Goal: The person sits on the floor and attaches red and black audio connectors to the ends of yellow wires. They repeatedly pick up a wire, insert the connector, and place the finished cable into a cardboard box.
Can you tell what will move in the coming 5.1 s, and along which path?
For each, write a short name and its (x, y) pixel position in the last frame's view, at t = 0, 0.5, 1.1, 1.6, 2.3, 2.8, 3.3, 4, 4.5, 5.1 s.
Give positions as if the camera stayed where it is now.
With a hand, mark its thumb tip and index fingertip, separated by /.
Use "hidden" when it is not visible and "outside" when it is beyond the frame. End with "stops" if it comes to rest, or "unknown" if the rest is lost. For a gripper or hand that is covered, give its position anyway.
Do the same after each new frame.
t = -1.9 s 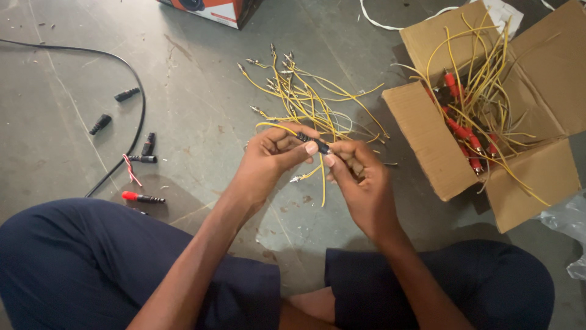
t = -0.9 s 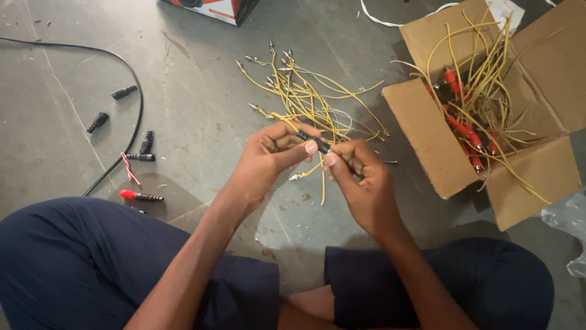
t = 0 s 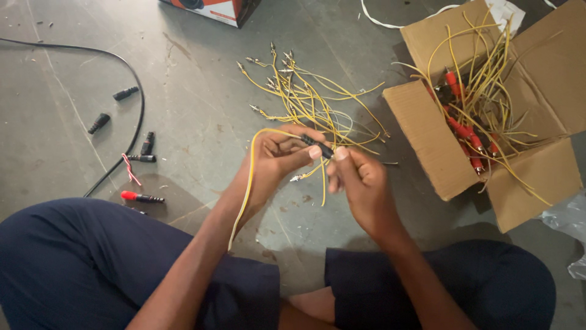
left hand: (316, 151)/(321, 138) (312, 149)/(317, 135) (312, 146)/(316, 134) (314, 149)/(317, 138) (317, 153)/(321, 141) (310, 146)/(312, 134) (311, 142)/(302, 154) (314, 150)/(320, 140) stops
right hand: (339, 154)/(330, 170) (334, 158)/(331, 159) (337, 152)/(328, 161) (339, 152)/(327, 165) (347, 149)/(327, 172) (331, 159)/(326, 155) (326, 165)/(331, 154) (333, 159)/(336, 153) (333, 161)/(339, 155) (331, 164)/(343, 166)

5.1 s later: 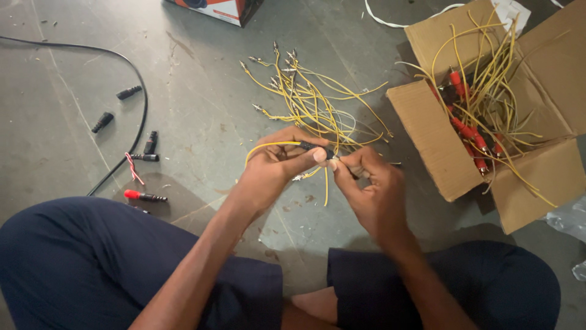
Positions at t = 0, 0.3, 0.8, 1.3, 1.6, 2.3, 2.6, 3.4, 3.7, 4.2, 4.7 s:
yellow wire with black connector: (310, 148) (312, 152) (312, 147) (313, 150) (314, 152) (313, 155) (317, 156) outside outside hidden hidden
yellow wire with metal plug: (313, 171) (313, 171) (313, 171) (313, 171) (313, 171) (313, 171) (313, 171) (313, 171) (313, 171) (313, 171) (331, 148)
left hand: (322, 154)/(326, 144) (323, 161)/(328, 148) (322, 153)/(329, 145) (323, 157)/(330, 149) (323, 158)/(330, 150) (323, 161)/(329, 155) (326, 164)/(330, 154) (297, 167)/(304, 161) (296, 178)/(300, 172) (299, 185)/(295, 178) (310, 146)/(313, 140)
right hand: (335, 165)/(346, 167) (343, 162)/(342, 174) (349, 157)/(337, 163) (348, 155)/(338, 171) (338, 160)/(336, 178) (342, 163)/(334, 180) (349, 156)/(338, 173) outside outside (383, 126)/(380, 122) (330, 158)/(331, 153)

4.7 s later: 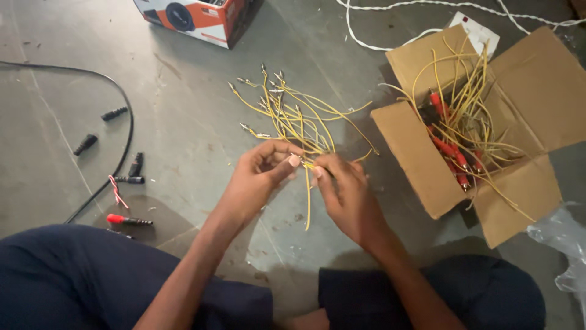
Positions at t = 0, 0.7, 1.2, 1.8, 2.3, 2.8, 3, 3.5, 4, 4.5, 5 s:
yellow wire with metal plug: (315, 167) (310, 170) (306, 187) (312, 198) (315, 199) (312, 202) (317, 186) (331, 169) (357, 169) (343, 177) (337, 166)
red connector sleeve: (126, 220) (126, 220) (126, 220) (165, 217) (195, 189) (224, 161) (228, 153) (242, 148) (288, 180) stops
left hand: (297, 162)/(299, 156) (295, 160)/(301, 152) (285, 163)/(285, 170) (159, 208)/(137, 205) (199, 197)/(190, 186) (229, 163)/(226, 151) (230, 158)/(227, 146) (243, 149)/(239, 141) (291, 182)/(295, 167) (297, 182)/(299, 170) (302, 179)/(302, 162)
right hand: (316, 173)/(317, 168) (316, 173)/(321, 178) (315, 191)/(319, 188) (323, 198)/(324, 192) (319, 198)/(322, 196) (314, 202)/(318, 198) (323, 188)/(323, 187) (333, 175)/(334, 177) (414, 142)/(401, 146) (396, 147)/(385, 150) (395, 146)/(386, 147)

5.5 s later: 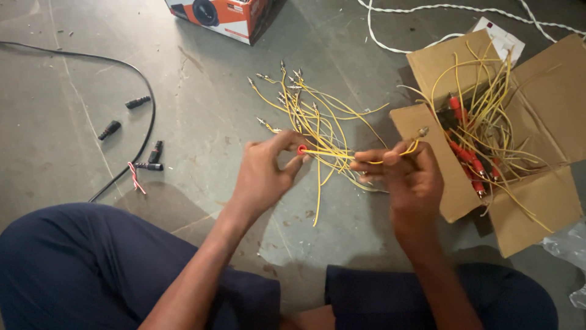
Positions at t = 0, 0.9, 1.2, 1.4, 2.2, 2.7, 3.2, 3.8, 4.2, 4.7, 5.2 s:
yellow wire with metal plug: (353, 159) (353, 172) (352, 163) (343, 152) (329, 144) (337, 156) (336, 164) (338, 171) stops
red connector sleeve: (301, 149) (319, 163) (325, 169) (317, 160) (320, 155) (322, 164) (320, 166) (326, 171) stops
left hand: (307, 158)/(305, 141) (313, 170)/(325, 155) (325, 177)/(327, 155) (319, 167)/(322, 149) (317, 159)/(328, 158) (323, 170)/(331, 166) (321, 172)/(329, 155) (322, 177)/(330, 161) (319, 175)/(331, 161) (319, 179)/(327, 169) (320, 181)/(327, 167)
right hand: (391, 154)/(391, 152) (365, 163)/(365, 163) (343, 167)/(343, 165) (346, 166)/(340, 156) (329, 181)/(332, 173) (357, 156)/(350, 150) (344, 170)/(346, 161) (343, 172)/(339, 171) (342, 166)/(337, 183) (340, 175)/(337, 170) (340, 172)/(339, 172)

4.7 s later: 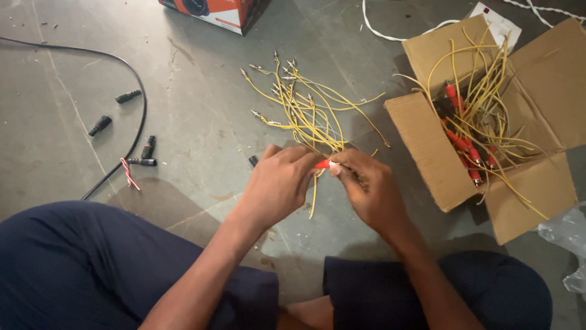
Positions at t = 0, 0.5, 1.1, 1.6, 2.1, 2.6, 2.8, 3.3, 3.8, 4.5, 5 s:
yellow wire with metal plug: (331, 165) (332, 165) (325, 177) (312, 187) (313, 189) (321, 182) (325, 178) (325, 182) (330, 177) stops
red connector sleeve: (321, 165) (323, 166) (315, 178) (304, 187) (305, 188) (316, 182) (320, 178) (319, 180) (326, 177) stops
left hand: (314, 172)/(321, 161) (315, 174)/(322, 159) (306, 186)/(315, 180) (295, 188)/(310, 203) (303, 184)/(306, 198) (308, 183)/(313, 176) (311, 182)/(315, 173) (309, 181)/(314, 179) (313, 179)/(312, 175) stops
right hand: (335, 167)/(332, 162) (335, 165)/(334, 164) (337, 183)/(327, 169) (334, 193)/(315, 177) (331, 194)/(316, 181) (325, 174)/(326, 197) (331, 167)/(330, 193) (327, 181)/(324, 179) (335, 170)/(332, 190) (331, 172)/(321, 178) (333, 168)/(321, 181)

